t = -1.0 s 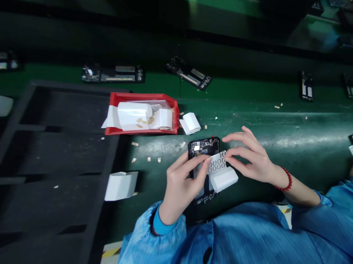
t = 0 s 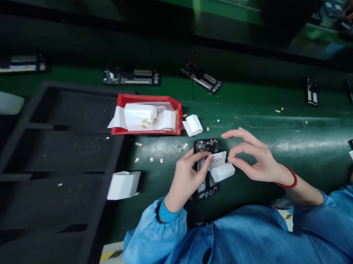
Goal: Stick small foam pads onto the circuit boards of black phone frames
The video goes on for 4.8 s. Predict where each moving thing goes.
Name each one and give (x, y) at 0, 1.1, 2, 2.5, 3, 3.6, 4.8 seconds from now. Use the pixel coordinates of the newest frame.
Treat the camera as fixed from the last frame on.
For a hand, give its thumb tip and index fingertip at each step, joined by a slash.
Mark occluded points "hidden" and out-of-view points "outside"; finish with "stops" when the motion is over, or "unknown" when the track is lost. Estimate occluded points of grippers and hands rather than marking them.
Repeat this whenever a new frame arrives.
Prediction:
black phone frame with circuit board: (206, 169) hidden hidden hidden (172, 209) (175, 185) hidden
left hand: (210, 156)/(212, 156) (190, 172)/(188, 143) (192, 166)/(161, 130) (197, 160)/(186, 140) unknown
right hand: (229, 159)/(229, 162) (173, 155)/(176, 158) (167, 156)/(175, 159) (173, 164)/(182, 175) (184, 162)/(196, 170) (184, 185)/(201, 193) (177, 193)/(169, 207)

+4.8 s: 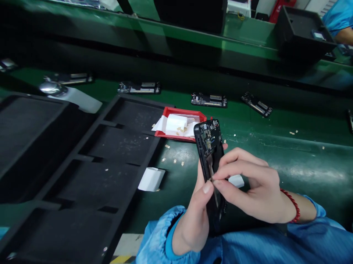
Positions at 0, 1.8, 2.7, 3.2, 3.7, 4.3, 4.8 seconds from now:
black phone frame with circuit board: (212, 169) (229, 178) (304, 99) (318, 103) stops
black phone frame with circuit board: (256, 104) (256, 104) (256, 104) (280, 97) (203, 181) (197, 177) (194, 168)
left hand: (210, 174)/(227, 155) (193, 169)/(211, 172) (210, 144)/(206, 138) (230, 141)/(221, 127) (214, 155)/(198, 129) (205, 154)/(217, 151) (198, 155)/(211, 155)
right hand: (216, 181)/(213, 187) (233, 185)/(246, 141) (298, 93)/(298, 90) (261, 119)/(267, 106) (217, 143)/(219, 142) (212, 147)/(211, 144) (206, 147)/(201, 153)

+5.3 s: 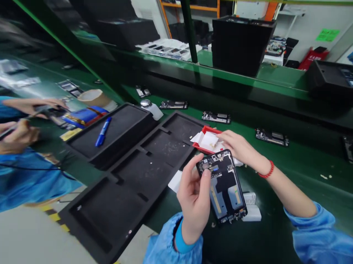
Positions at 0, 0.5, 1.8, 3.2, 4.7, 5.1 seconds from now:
black phone frame with circuit board: (349, 149) (349, 149) (349, 149) (285, 142) (231, 175) (230, 178)
black phone frame with circuit board: (222, 187) (236, 179) (236, 178) (284, 135) stops
left hand: (208, 168)/(204, 155) (224, 172)/(217, 154) (228, 169)/(218, 149) (221, 155)/(214, 137) (220, 176)/(226, 173) (215, 172)/(217, 170)
right hand: (222, 141)/(219, 142) (231, 176)/(236, 177) (238, 171)/(235, 174) (291, 142)/(291, 137) (224, 170)/(225, 172) (238, 150)/(238, 157)

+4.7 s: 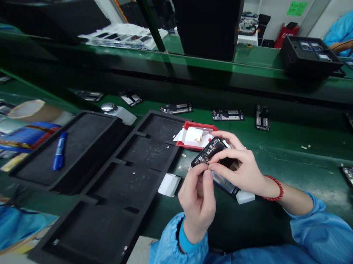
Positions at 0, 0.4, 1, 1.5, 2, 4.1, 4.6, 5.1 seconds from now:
black phone frame with circuit board: (217, 167) (216, 170) (214, 172) (218, 174) (217, 172) (303, 120) (324, 127) (324, 127)
black phone frame with circuit board: (228, 115) (228, 115) (228, 115) (228, 115) (228, 115) (228, 115) (248, 115) (225, 157)
left hand: (206, 171)/(211, 167) (200, 168)/(202, 166) (201, 167)/(197, 163) (206, 166)/(198, 159) (208, 163)/(193, 147) unknown
right hand: (209, 164)/(210, 166) (220, 141)/(222, 148) (223, 157)/(224, 157) (217, 164)/(218, 169) (216, 161)/(216, 167) (283, 115)/(285, 109) (241, 135)/(246, 115) (214, 152)/(216, 155)

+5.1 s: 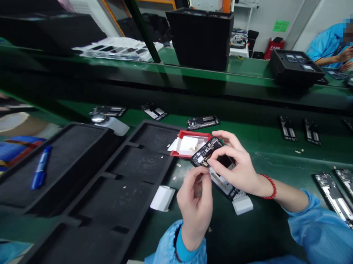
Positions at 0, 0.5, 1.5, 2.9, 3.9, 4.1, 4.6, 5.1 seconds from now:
black phone frame with circuit board: (217, 169) (217, 169) (208, 190) (214, 185) (212, 185) (211, 186) (210, 184) (202, 189)
left hand: (207, 172)/(207, 168) (203, 174)/(209, 172) (182, 178)/(171, 167) (191, 177)/(170, 172) (195, 173)/(173, 166) (193, 173)/(174, 166) (199, 170)/(181, 155) (212, 183)/(214, 181)
right hand: (209, 162)/(211, 165) (204, 165)/(204, 167) (198, 142)/(193, 144) (200, 173)/(201, 180) (209, 177)/(197, 181) (208, 176)/(197, 181) (202, 162)/(206, 163) (239, 189)/(237, 182)

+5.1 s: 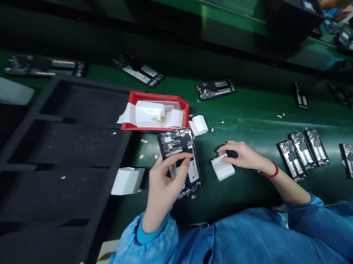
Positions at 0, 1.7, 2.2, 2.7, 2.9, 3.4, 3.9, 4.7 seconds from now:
black phone frame with circuit board: (180, 163) (189, 174) (199, 164) (201, 155) (200, 156) (201, 157) (188, 153) (189, 151)
left hand: (188, 159)/(191, 156) (192, 163)/(175, 134) unknown
right hand: (221, 160)/(218, 154) (209, 174)/(211, 171) (198, 168)/(202, 169) (196, 175)/(204, 179) (197, 177)/(205, 181) (196, 174)/(200, 178) (192, 188)/(186, 193) (189, 173)/(194, 173)

